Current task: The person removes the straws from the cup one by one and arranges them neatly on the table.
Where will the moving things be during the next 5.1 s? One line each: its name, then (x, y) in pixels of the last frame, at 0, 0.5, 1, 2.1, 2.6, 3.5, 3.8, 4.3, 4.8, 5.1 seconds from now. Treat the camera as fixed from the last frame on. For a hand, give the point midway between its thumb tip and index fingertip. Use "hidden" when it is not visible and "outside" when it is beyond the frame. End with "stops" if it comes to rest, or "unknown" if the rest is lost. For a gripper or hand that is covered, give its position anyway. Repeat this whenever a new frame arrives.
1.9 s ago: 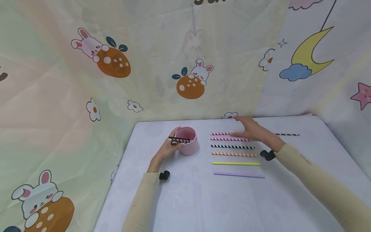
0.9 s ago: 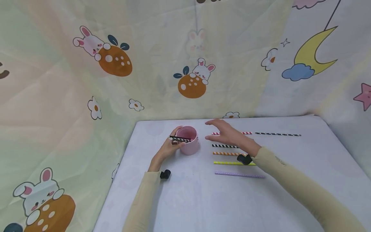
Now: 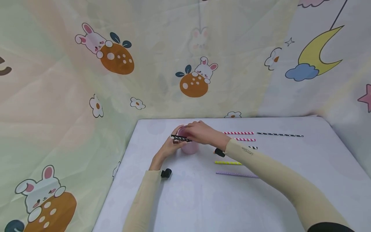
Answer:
white straw with thin black stripes: (183, 140) (183, 140) (183, 140) (188, 132) (192, 128) (215, 121) (228, 121) (251, 126) (273, 136) (279, 141)
right hand: (186, 137) (183, 140) (183, 139) (184, 131) (187, 128) (207, 121) (220, 122) (245, 128) (267, 140) (276, 143)

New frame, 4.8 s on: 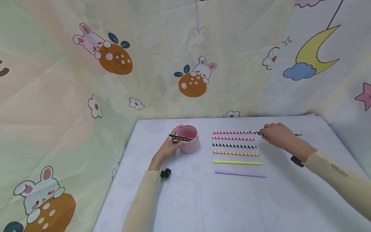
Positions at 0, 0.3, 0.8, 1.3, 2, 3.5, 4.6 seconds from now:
white straw with thin black stripes: (271, 135) (277, 140) stops
right hand: (266, 139) (274, 142) (281, 143) (279, 142) (279, 141) (241, 129) (211, 134)

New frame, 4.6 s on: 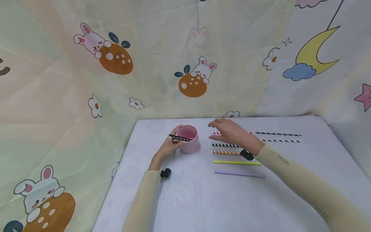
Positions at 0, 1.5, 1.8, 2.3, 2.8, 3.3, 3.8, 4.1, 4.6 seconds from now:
solid black straw: (180, 137) (180, 137) (181, 137) (182, 137) (183, 136) (184, 133) (192, 124) (204, 123) (225, 126)
right hand: (211, 134) (182, 139) (182, 139) (182, 138) (181, 136) (180, 133) (187, 122) (197, 120) (215, 124)

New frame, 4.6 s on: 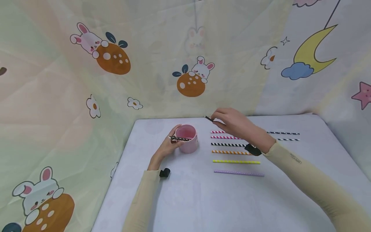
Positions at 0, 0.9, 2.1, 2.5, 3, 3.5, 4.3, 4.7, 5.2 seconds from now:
solid black straw: (223, 126) (257, 133) (279, 147) stops
right hand: (214, 124) (253, 135) (279, 148) (280, 146) (279, 147) (273, 142) (251, 135) (237, 136) (220, 138)

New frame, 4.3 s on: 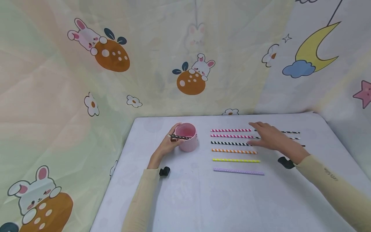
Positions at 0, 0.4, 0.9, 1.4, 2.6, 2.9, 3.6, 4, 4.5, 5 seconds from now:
right hand: (251, 134) (238, 134) (220, 136) (203, 135) (181, 138) (180, 138) (181, 137) (183, 139) (183, 138) (181, 134)

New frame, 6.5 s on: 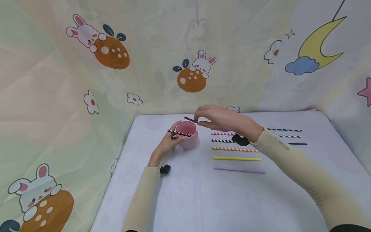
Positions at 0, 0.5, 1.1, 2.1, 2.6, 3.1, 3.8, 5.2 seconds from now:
black straw with fine white pattern: (203, 124) (219, 131) (244, 138) (276, 151) (285, 152) stops
right hand: (198, 125) (215, 134) (241, 141) (271, 153) (284, 155) (284, 154) (283, 153) (281, 156)

